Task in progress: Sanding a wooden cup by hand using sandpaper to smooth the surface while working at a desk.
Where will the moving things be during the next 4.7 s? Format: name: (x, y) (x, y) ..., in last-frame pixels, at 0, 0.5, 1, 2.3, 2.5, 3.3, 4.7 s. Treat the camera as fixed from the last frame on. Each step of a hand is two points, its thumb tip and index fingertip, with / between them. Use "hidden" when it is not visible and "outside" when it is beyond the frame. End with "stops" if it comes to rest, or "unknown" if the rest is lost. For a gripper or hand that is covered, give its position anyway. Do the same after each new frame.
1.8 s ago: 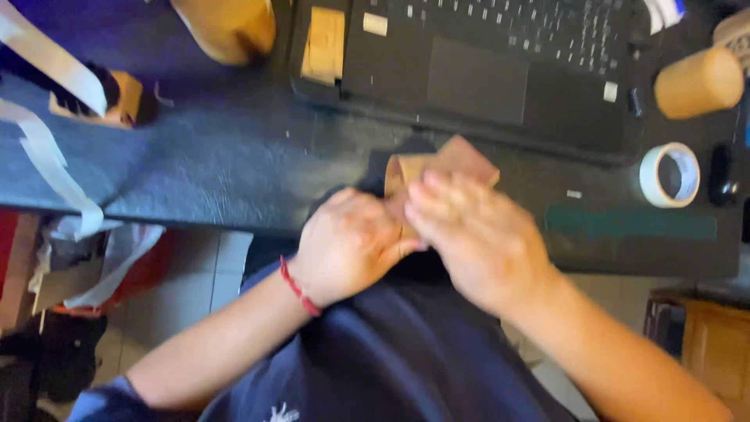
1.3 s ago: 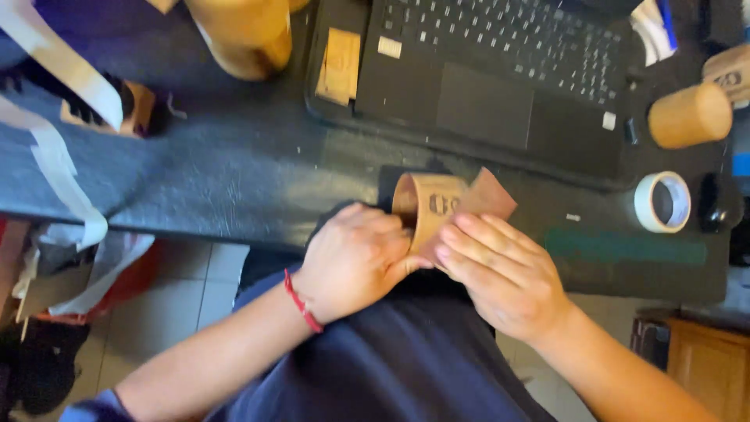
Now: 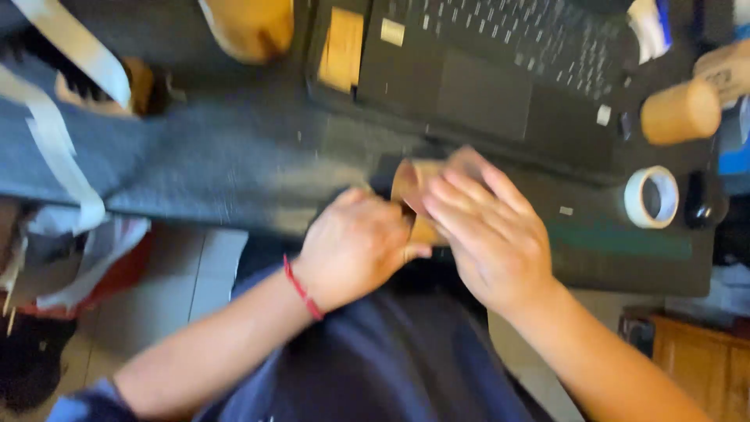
wooden cup with engraved bearded face: (420, 199) (419, 213) (427, 218) (446, 223) (453, 224) (435, 195) (429, 207)
reddish-brown sandpaper piece: (451, 182) (453, 187) (462, 192) (489, 199) (486, 200) (476, 209) (477, 195)
left hand: (432, 253)/(396, 247) (425, 260)/(392, 247) (429, 253)/(416, 232) (425, 178)/(434, 175) (428, 223)/(434, 214) (420, 224)/(419, 221) (426, 237)/(411, 240)
right hand: (445, 220)/(431, 201) (436, 220)/(425, 198) (434, 222)/(426, 203) (498, 226)/(483, 202) (496, 224)/(484, 201) (443, 260)/(438, 250) (457, 237)/(441, 219)

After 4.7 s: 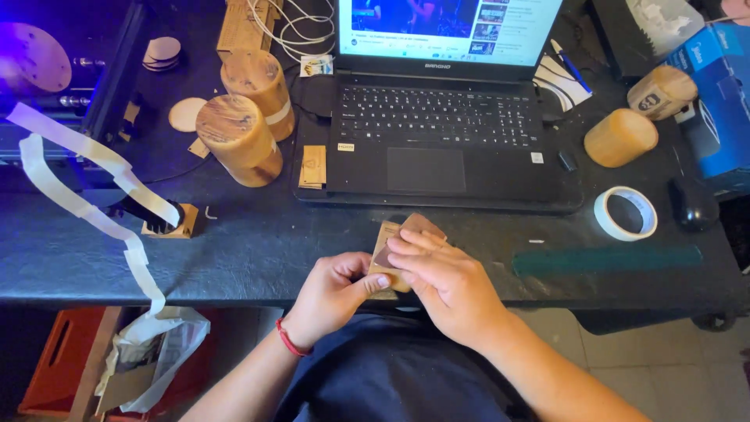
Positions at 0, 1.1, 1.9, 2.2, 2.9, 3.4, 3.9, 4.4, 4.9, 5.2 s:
wooden cup with engraved bearded face: (390, 256) (402, 249) (404, 262) (393, 257) (400, 263) (409, 266) (409, 266) (395, 264) (411, 267) (414, 269)
reddish-brown sandpaper piece: (410, 237) (437, 248) (402, 230) (407, 233) (412, 238) (438, 242) (406, 237) (406, 239) (433, 237) (432, 241)
left hand: (392, 280)/(382, 285) (404, 281)/(378, 287) (403, 299)/(373, 298) (405, 296)/(366, 302) (410, 302)/(370, 304) (408, 305)/(375, 302) (408, 301)/(374, 302) (405, 301)/(399, 295) (407, 306)/(371, 303) (410, 307)/(401, 290)
right hand: (402, 271)/(388, 260) (418, 292)/(409, 278) (403, 246)/(393, 241) (408, 270)/(393, 262) (410, 278)/(394, 264) (436, 278)/(424, 264) (419, 241)/(403, 235) (399, 281)/(384, 266) (450, 242)/(430, 237) (454, 256)/(435, 243)

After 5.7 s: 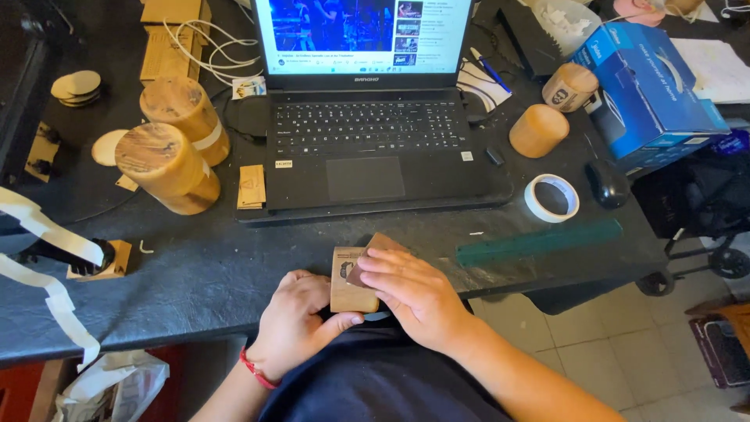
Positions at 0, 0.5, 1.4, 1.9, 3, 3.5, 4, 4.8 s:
wooden cup with engraved bearded face: (353, 280) (352, 280) (356, 278) (349, 273) (307, 266) (324, 270) stops
reddish-brown sandpaper piece: (375, 256) (355, 259) (326, 245) (364, 246) (396, 241) stops
left hand: (361, 322)/(339, 307) (359, 318)/(347, 295) (359, 316)/(336, 313) (339, 308)/(340, 259) (309, 303)/(288, 240) (328, 308)/(305, 239) (325, 311)/(303, 241) (325, 309)/(302, 245)
right hand: (374, 290)/(361, 277) (355, 281)/(341, 262) (326, 243)/(316, 248) (373, 261)/(360, 243) (377, 306)/(374, 259) (454, 358)/(452, 329) (608, 176)/(622, 155) (594, 184)/(608, 163)

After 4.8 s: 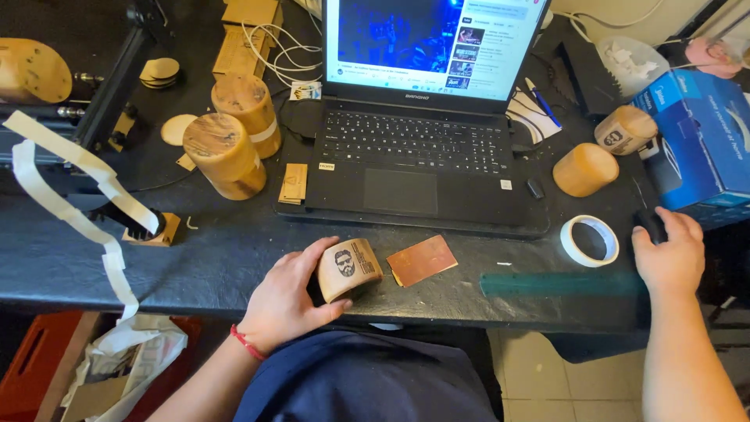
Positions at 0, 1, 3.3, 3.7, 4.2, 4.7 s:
wooden cup with engraved bearded face: (348, 268) (346, 273) (355, 283) (384, 261) (394, 319) (404, 322)
left hand: (347, 306)/(335, 240) (348, 310)/(331, 246) (342, 317)/(344, 257) (370, 329)/(357, 300) (396, 342)/(389, 299) (405, 336)/(377, 321)
right hand: (641, 230)/(659, 211) (630, 228)/(641, 209) unknown

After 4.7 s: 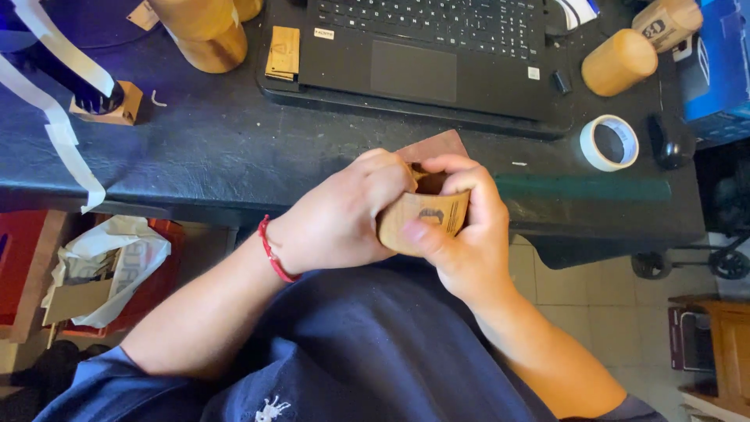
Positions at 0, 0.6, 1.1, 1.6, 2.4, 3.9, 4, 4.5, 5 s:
wooden cup with engraved bearded face: (424, 213) (385, 185) (349, 154) (351, 162) (351, 163) (352, 173) stops
left hand: (422, 230)/(392, 213) (370, 208)/(366, 184) (339, 177)/(343, 160) (346, 183)/(341, 168) (340, 186)/(339, 165) (354, 196)/(339, 174) (352, 195)/(337, 177) (351, 194)/(338, 177) (354, 201)/(341, 172)
right hand: (410, 223)/(440, 201) (421, 171)/(400, 150) (603, 211)/(591, 222) outside (656, 140)/(674, 122) (654, 138)/(688, 119) stops

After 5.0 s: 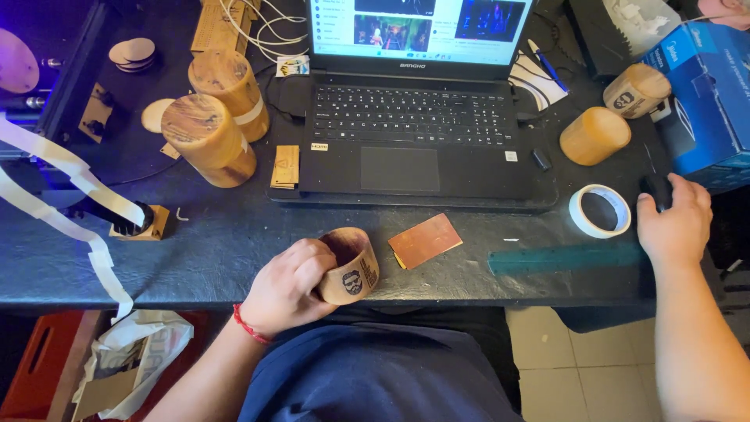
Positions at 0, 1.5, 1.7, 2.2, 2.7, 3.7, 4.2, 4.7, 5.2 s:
black computer mouse: (657, 193) (665, 194) (666, 193) (664, 193) (664, 193) (660, 193) (662, 194) (659, 195) (671, 205)
right hand: (647, 195)/(674, 177) (654, 195)/(672, 177) (654, 195)/(671, 177) (655, 195)/(670, 177) (656, 194)/(672, 177) (648, 197)/(676, 176) (648, 198)/(678, 178) (646, 200)/(675, 177) (720, 180)/(719, 168)

